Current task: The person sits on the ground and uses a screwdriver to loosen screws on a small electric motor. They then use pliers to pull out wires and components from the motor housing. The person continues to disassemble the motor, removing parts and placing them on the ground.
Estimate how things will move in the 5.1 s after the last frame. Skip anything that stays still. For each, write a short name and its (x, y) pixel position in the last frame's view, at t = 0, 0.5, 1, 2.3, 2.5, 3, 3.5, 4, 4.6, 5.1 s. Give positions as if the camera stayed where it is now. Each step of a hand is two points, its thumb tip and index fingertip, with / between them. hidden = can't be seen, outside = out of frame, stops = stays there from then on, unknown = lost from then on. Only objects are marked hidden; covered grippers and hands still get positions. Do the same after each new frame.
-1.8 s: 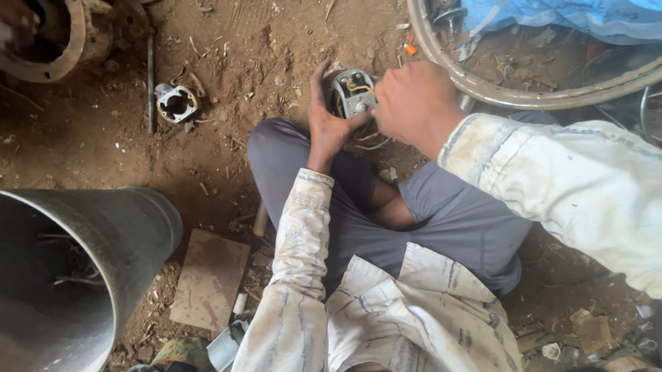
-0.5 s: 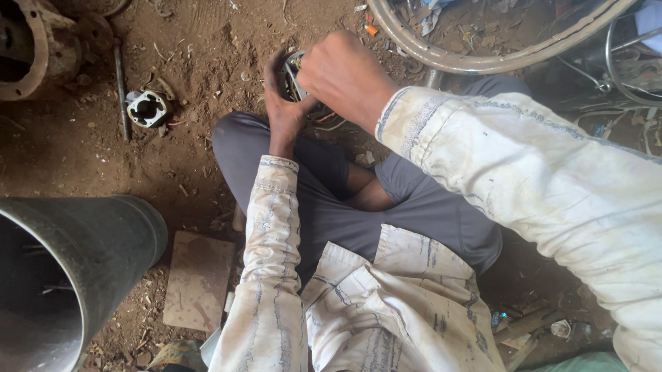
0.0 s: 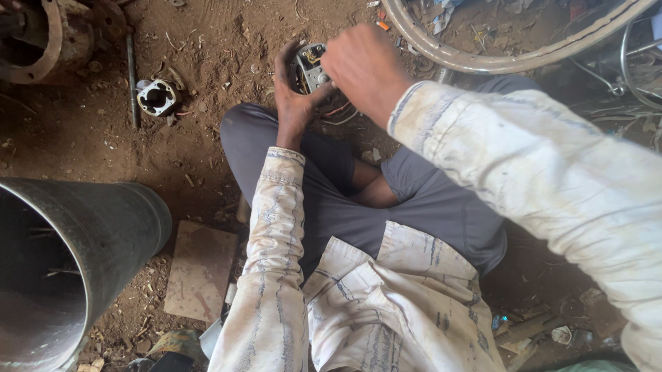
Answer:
left hand: (334, 86)/(295, 41) (332, 85)/(294, 41) (332, 84)/(292, 42) (325, 85)/(284, 44) (326, 85)/(285, 43) (324, 85)/(284, 44) (324, 85)/(283, 44) (324, 85)/(284, 45) (329, 84)/(291, 44) (331, 86)/(294, 43)
right hand: (345, 81)/(358, 74) (339, 63)/(348, 67) (339, 74)/(349, 65) (331, 40)/(345, 48) (336, 48)/(343, 52) (337, 48)/(347, 55) (332, 46)/(342, 53) (336, 50)/(346, 51) (344, 39)/(349, 41) (356, 41)/(360, 47)

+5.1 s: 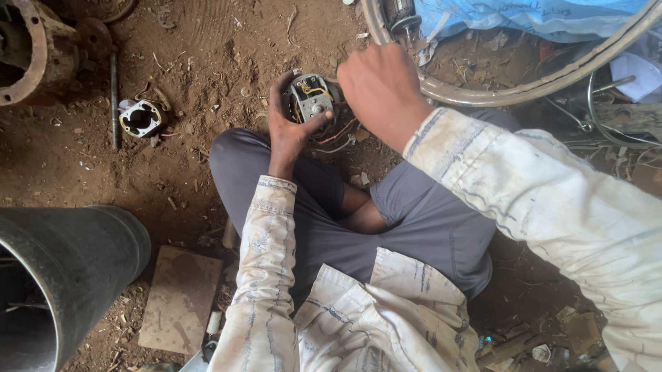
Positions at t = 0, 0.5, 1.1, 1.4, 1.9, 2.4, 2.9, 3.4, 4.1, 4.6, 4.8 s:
small grey electric motor with wires: (312, 100) (313, 102) (299, 108) (299, 108) (299, 108) (299, 108) (299, 108) (299, 108) (290, 104) (282, 101) (284, 106)
hammer with wooden handle: (230, 235) (230, 235) (230, 235) (203, 226) (149, 209) (83, 188) (40, 175) (65, 173) stops
left hand: (330, 116)/(294, 73) (330, 116)/(294, 75) (246, 158)/(212, 144) (241, 220)/(220, 207) (234, 208)/(241, 202) (137, 202)/(138, 210) (53, 142)/(64, 156) (229, 119)/(192, 84) (333, 83)/(323, 61) (323, 76)/(316, 65) (321, 79)/(316, 68)
right hand: (358, 78)/(362, 83) (351, 78)/(358, 85) (346, 83)/(356, 87) (350, 85)/(352, 80) (346, 79)/(350, 73) (348, 82)/(352, 74) (349, 86)/(358, 83) (348, 84)/(348, 79) (337, 82)/(340, 82) (338, 76)/(334, 63) (336, 92)/(343, 73)

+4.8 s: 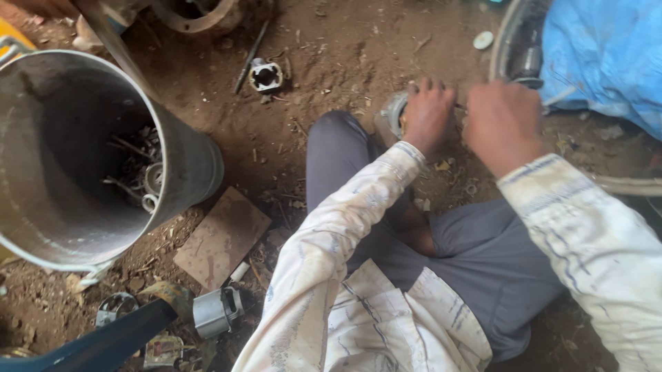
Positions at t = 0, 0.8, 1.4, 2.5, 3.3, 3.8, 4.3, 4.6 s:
screwdriver with dark green handle: (462, 106) (495, 192) (482, 189) (482, 192) (479, 191) stops
left hand: (446, 107)/(446, 96) (460, 109)/(457, 106) (453, 118)/(440, 116) (455, 113)/(442, 108) (463, 107)/(450, 101) (462, 109)/(446, 98) (460, 115)/(447, 100) (465, 97)/(457, 87)
right hand: (467, 117)/(481, 105) (493, 195)/(498, 193) (484, 192)/(490, 192) (483, 194)/(489, 193) stops

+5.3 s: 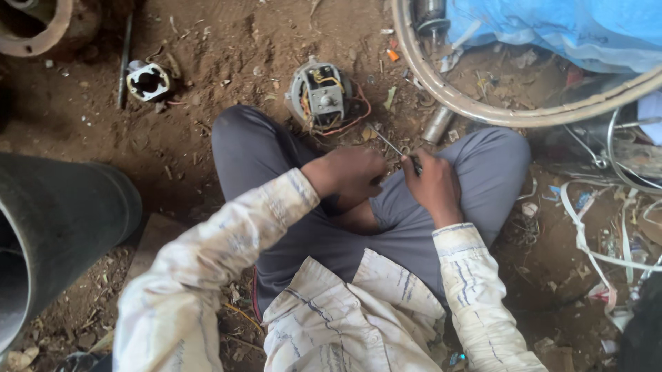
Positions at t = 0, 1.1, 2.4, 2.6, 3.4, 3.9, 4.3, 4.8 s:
screwdriver with dark green handle: (399, 153) (395, 145) (367, 175) (363, 178) (368, 184) (468, 216) (490, 188) (447, 169)
small shiny steel bucket with scrap: (621, 143) (621, 143) (609, 151) (608, 156) (584, 165) (579, 193) (597, 183) (597, 183)
left hand: (378, 191)/(373, 183) (364, 180)/(363, 180) (372, 165)/(373, 175) (371, 163)/(373, 174) (378, 172)/(372, 181) (505, 229)/(484, 225) (536, 170)/(525, 132) (363, 133)/(345, 64)
right hand: (404, 158)/(411, 158) (393, 156)/(403, 152) (539, 194)/(551, 185) (542, 196)/(555, 186) (566, 187)/(573, 177) (540, 235)/(551, 229) (511, 217)/(521, 199) (445, 186)/(451, 176)

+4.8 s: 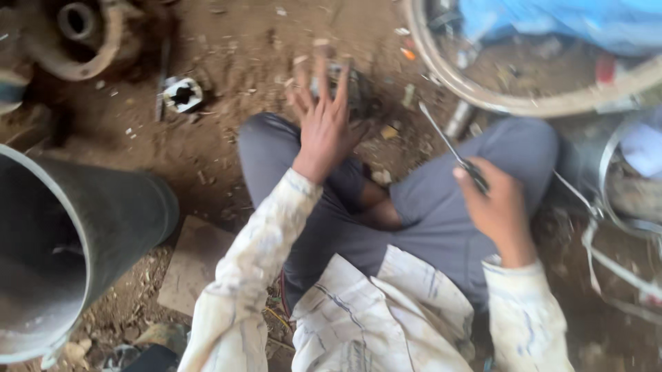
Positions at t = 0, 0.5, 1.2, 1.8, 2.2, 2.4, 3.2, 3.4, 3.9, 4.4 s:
small grey electric motor with wires: (339, 89) (326, 100) (326, 96) (328, 96) (327, 97) (328, 99) (316, 92) (316, 93) (322, 95) (324, 95)
screwdriver with dark green handle: (455, 153) (397, 134) (383, 136) (378, 139) (375, 133) (373, 124) (349, 113) (347, 112) (364, 127) (366, 129)
left hand: (371, 126)/(348, 61) (351, 127)/(341, 71) (346, 132)/(328, 79) (351, 124)/(327, 78) (349, 124)/(327, 77) (348, 125)/(326, 77) (345, 124)/(321, 71) stops
right hand: (454, 169)/(460, 160) (400, 147)/(405, 140) (383, 144)/(398, 152) (379, 147)/(396, 160) (378, 137)/(403, 152) (377, 123)/(403, 136) (369, 135)/(371, 135) stops

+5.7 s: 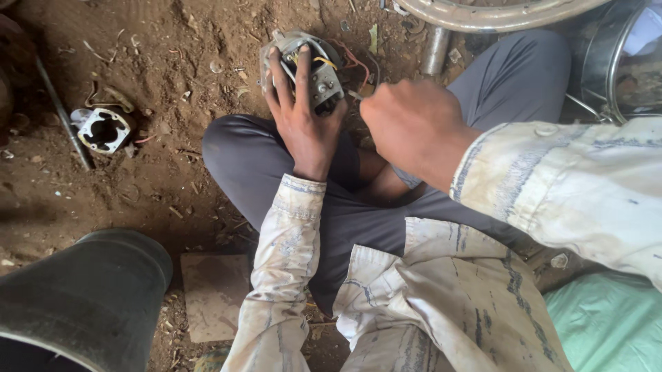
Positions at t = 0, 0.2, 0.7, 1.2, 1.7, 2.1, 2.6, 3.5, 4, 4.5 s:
small grey electric motor with wires: (308, 77) (310, 75) (307, 79) (310, 81) (313, 81) (313, 83) (309, 85) (311, 93) (307, 89) (297, 96)
screwdriver with dark green handle: (359, 97) (363, 98) (368, 107) (374, 110) (377, 106) (364, 103) (359, 106) (346, 123) (350, 110) (341, 127)
left hand: (344, 103)/(304, 48) (341, 105)/(302, 53) (336, 105)/(289, 59) (338, 103)/(283, 64) (339, 104)/(281, 67) (339, 102)/(284, 67) (339, 106)/(288, 69) (339, 111)/(279, 76) (347, 112)/(272, 82) (318, 114)/(312, 99)
right hand: (389, 127)/(390, 129) (382, 130)/(389, 136) (375, 113)/(382, 117) (385, 114)/(385, 120) (389, 113)/(385, 120) (378, 114)/(391, 123) (369, 121)/(380, 113) (371, 147)/(373, 137) (372, 129)/(379, 115) (377, 127)/(391, 128)

